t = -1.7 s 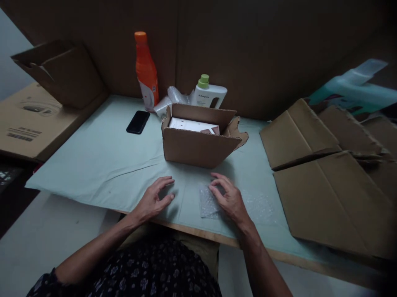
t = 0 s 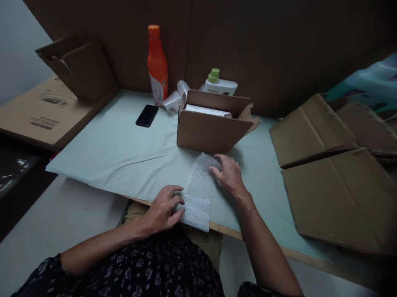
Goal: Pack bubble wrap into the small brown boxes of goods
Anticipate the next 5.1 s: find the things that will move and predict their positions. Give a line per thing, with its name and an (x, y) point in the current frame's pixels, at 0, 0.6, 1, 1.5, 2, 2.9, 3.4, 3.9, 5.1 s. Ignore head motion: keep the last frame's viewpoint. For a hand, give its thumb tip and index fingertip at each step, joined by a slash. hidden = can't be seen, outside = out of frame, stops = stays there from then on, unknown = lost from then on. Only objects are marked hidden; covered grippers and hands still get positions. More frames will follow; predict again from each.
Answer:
brown box with white carton: (214, 124) (214, 124) (214, 124) (214, 124) (214, 124) (214, 124) (216, 120) (217, 116) (239, 126)
bubble wrap strip: (200, 191) (199, 185) (200, 187) (195, 187) (193, 188) (212, 178) (244, 113) hidden (198, 127)
left hand: (180, 210)/(183, 207) (183, 213)/(191, 209) (186, 202)/(191, 191) (186, 195)/(191, 186) (186, 190)/(187, 182) (192, 173)/(193, 151) (193, 118)/(197, 115) (194, 118)/(199, 113) (206, 139)/(203, 119)
right hand: (214, 166)/(215, 157) (201, 218)/(195, 215) (201, 215)/(200, 206) (199, 208)/(199, 196) (197, 200)/(198, 188) (218, 186)/(215, 184) (252, 108)/(257, 113) (230, 121)/(234, 122) (245, 141)/(251, 136)

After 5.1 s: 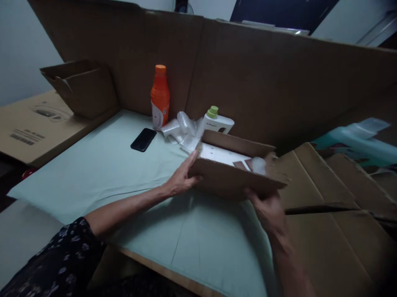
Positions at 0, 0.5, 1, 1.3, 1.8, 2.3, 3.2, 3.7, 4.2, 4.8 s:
brown box with white carton: (234, 167) (171, 176) (170, 169) (98, 136) (22, 114) (37, 107) stops
brown box with clear snack bag: (344, 252) (344, 252) (344, 252) (344, 252) (344, 252) (344, 252) (344, 252) (282, 248) (217, 220) (228, 173)
right hand: (241, 184)/(246, 177) (188, 192)/(194, 186) (182, 185)/(191, 178) (131, 154)/(147, 133) (159, 174)/(174, 160) (172, 186)/(184, 174) (340, 269)/(347, 251) outside/(298, 275) (259, 259)/(253, 243) (259, 197)/(248, 186)

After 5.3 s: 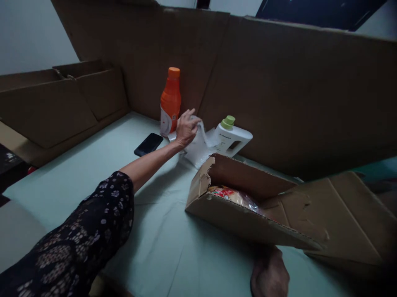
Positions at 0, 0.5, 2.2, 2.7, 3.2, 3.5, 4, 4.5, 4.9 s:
brown box with clear snack bag: (248, 202) hidden hidden (262, 214) (265, 222) (265, 222) (265, 222) (271, 225) (239, 195)
bubble wrap strip: (198, 139) (145, 197) (161, 258) (158, 260) stops
bubble wrap strip: (199, 156) (199, 156) (199, 156) (207, 159) (185, 166) (177, 223) (214, 278) outside outside
left hand: (197, 124)/(201, 120) (135, 197)/(139, 191) (152, 246)/(148, 242) (198, 157)/(201, 158) (167, 152)/(167, 155) (158, 220)/(157, 219) outside/(159, 285) (208, 221)/(209, 183) (189, 204)/(194, 177)

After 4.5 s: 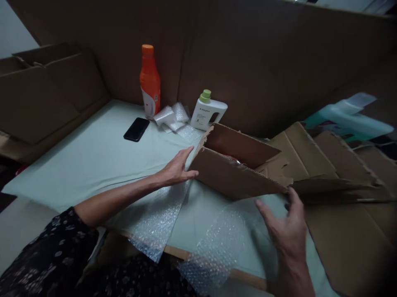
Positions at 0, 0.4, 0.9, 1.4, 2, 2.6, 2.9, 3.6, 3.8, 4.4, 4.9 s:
brown box with clear snack bag: (239, 163) (218, 152) (211, 140) stops
bubble wrap strip: (160, 219) (160, 219) (160, 219) (154, 205) (193, 205) (197, 235) (196, 229) (195, 241) (194, 234) (195, 227) (197, 220)
bubble wrap strip: (217, 246) (217, 246) (217, 246) (200, 234) (191, 240) (199, 223) (197, 218) (195, 228) (195, 223) (197, 221) (198, 216)
left hand: (196, 174)/(195, 149) (181, 168)/(182, 146) (162, 177)/(159, 168) (153, 191)/(155, 188) (182, 204)/(180, 197) (196, 208)/(191, 210) (191, 207)/(189, 209) (162, 243)/(190, 236) (160, 277)/(184, 274) (168, 272)/(187, 263) (179, 252)/(189, 235)
right hand: (256, 198)/(277, 189) (232, 177)/(236, 171) (237, 192)/(241, 183) (213, 185)/(209, 181) (196, 262)/(194, 227) (202, 274)/(200, 273) (204, 280)/(202, 285) (198, 275)/(188, 276) (201, 277)/(183, 285) (206, 283)/(194, 274) (196, 264)/(204, 245)

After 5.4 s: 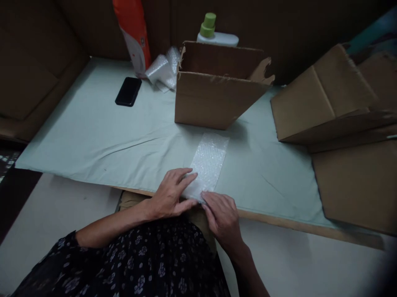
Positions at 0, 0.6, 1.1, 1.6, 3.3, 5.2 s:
brown box with clear snack bag: (218, 86) (218, 86) (218, 86) (218, 86) (228, 79) hidden
bubble wrap strip: (206, 169) (207, 172) (204, 165) (201, 182) (201, 72) (201, 72)
bubble wrap strip: (207, 167) (207, 172) (204, 165) (201, 182) (201, 72) (201, 72)
left hand: (195, 199)/(199, 176) (196, 192)/(204, 176) (192, 171)/(186, 152) (202, 182)/(196, 158) (194, 105)/(182, 73) unknown
right hand: (205, 204)/(199, 195) (207, 193)/(204, 184) (207, 179)/(205, 169) (210, 186)/(204, 174) (233, 105)/(240, 103) (117, 114)/(114, 93)

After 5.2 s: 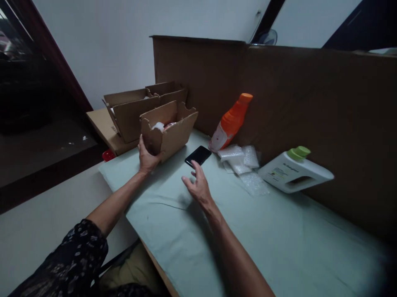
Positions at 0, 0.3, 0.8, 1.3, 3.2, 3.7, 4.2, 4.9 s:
brown box with red snack bag: outside outside outside outside hidden (311, 258) (321, 265) (321, 265)
bubble wrap strip: (231, 153) (231, 153) (231, 153) (231, 153) (231, 153) (224, 164) (192, 267) outside
right hand: (184, 177)/(190, 160) (186, 188)/(186, 178) (184, 190)/(182, 184) (218, 198)/(214, 195) unknown

